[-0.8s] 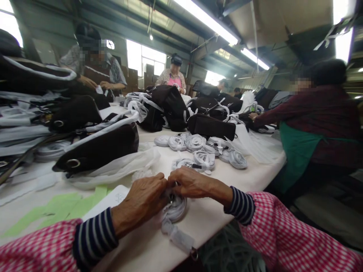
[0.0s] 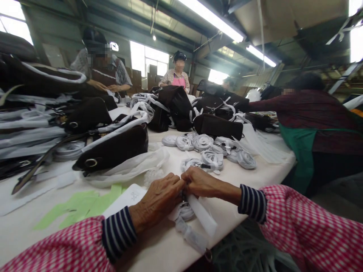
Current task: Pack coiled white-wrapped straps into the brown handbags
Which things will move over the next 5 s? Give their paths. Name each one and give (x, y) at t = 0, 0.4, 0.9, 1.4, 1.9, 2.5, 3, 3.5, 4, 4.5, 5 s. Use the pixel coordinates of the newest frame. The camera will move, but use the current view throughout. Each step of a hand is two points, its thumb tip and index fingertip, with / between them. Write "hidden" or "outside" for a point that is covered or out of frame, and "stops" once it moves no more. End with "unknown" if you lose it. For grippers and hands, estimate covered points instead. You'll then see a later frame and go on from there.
left hand: (180, 195)/(180, 195) (181, 193)/(180, 196) (181, 202)/(177, 209) (183, 199)/(179, 206) (178, 202)/(181, 204) (172, 207)/(181, 196) (192, 201)/(179, 211) (183, 200)/(178, 208) (182, 203)/(178, 207) (181, 203)/(179, 208) unknown
right hand: (190, 191)/(189, 193) (191, 194)/(185, 189) (188, 192)/(187, 191) (192, 193)/(189, 192) (189, 193)/(189, 192) (191, 194)/(189, 193) (191, 195)/(190, 193) (189, 197)/(193, 194) (194, 197)/(193, 195) (193, 197)/(193, 195) (191, 195)/(192, 192)

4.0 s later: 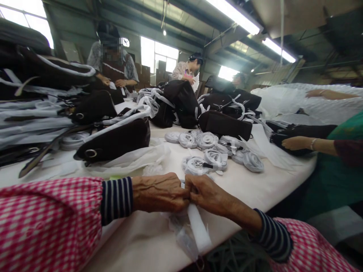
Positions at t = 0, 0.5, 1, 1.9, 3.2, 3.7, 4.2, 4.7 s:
coiled white-wrapped strap: (181, 211) (181, 205) (180, 206) (180, 207) (178, 204) (178, 204) (177, 204) (178, 209)
right hand: (192, 196)/(191, 194) (191, 197)/(191, 195) (190, 194)/(191, 191) (202, 212)/(183, 211) (198, 210)/(192, 218) (198, 212)/(181, 208) (198, 213)/(185, 217) (200, 214)/(185, 214)

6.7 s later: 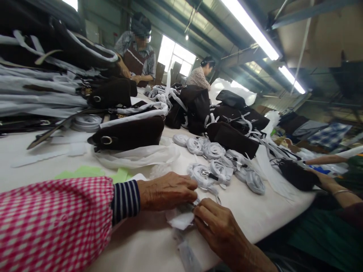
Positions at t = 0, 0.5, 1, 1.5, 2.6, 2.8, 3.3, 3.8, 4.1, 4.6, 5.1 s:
left hand: (188, 201)/(185, 207) (191, 206)/(185, 209) (187, 203)/(184, 204) (174, 199)/(173, 206) (182, 208)/(188, 205) (181, 206)/(185, 201) (183, 199)/(184, 200) (179, 210)/(181, 204) (179, 209)/(179, 204) (177, 208)/(179, 204) (181, 199)/(180, 204)
right hand: (197, 215)/(197, 225) (200, 215)/(198, 227) (195, 210)/(195, 220) (196, 212)/(197, 217) (193, 212)/(191, 199) (191, 213)/(192, 207) (190, 214)/(191, 209) (189, 205)/(194, 211) (186, 206)/(192, 214) (191, 210)/(197, 215) (194, 209)/(188, 205)

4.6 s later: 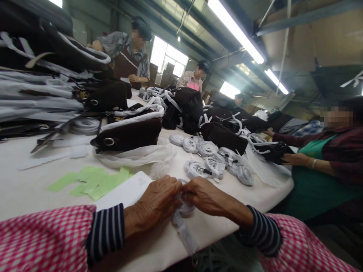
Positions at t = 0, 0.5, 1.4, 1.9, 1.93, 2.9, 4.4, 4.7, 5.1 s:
coiled white-wrapped strap: (183, 202) (184, 201) (188, 202) (189, 201) (189, 201) (187, 199) (177, 200) (177, 200) (183, 193)
left hand: (177, 199)/(178, 196) (180, 192)/(179, 196) (180, 198)/(178, 202) (182, 197)/(178, 197) (183, 197)/(178, 197) (182, 195)/(182, 191) (96, 178)/(103, 179) (95, 180)/(100, 182) (97, 183)/(102, 186)
right hand: (189, 200)/(194, 203) (191, 200)/(186, 197) (190, 200)/(192, 201) (193, 202)/(192, 200) (193, 201)/(193, 199) (193, 198)/(192, 194) (174, 177)/(169, 179) (173, 199)/(175, 176) (174, 189)/(179, 173)

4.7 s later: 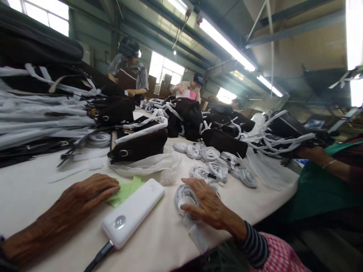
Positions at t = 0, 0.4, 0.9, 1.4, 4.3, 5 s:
coiled white-wrapped strap: (188, 202) (192, 196) (186, 185) (187, 181) stops
dark brown handbag with white-wrapped handles: (140, 145) (140, 145) (140, 145) (141, 141) (53, 178) (71, 196)
left hand: (114, 187)/(117, 190) (116, 190)/(119, 193) (121, 193)/(127, 194) (120, 155)/(123, 144) (72, 165)/(90, 165) (76, 170)/(77, 176)
right hand: (183, 202)/(182, 181) (183, 193)/(186, 178) (180, 183)/(181, 172) (170, 141)/(174, 137) (122, 245)/(132, 246) (155, 164)/(158, 147)

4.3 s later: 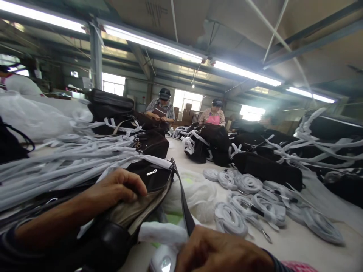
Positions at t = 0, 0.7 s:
dark brown handbag with white-wrapped handles: (128, 208) (134, 225)
left hand: (136, 196)/(145, 196) (139, 202)/(140, 207)
right hand: outside (195, 198)/(193, 178)

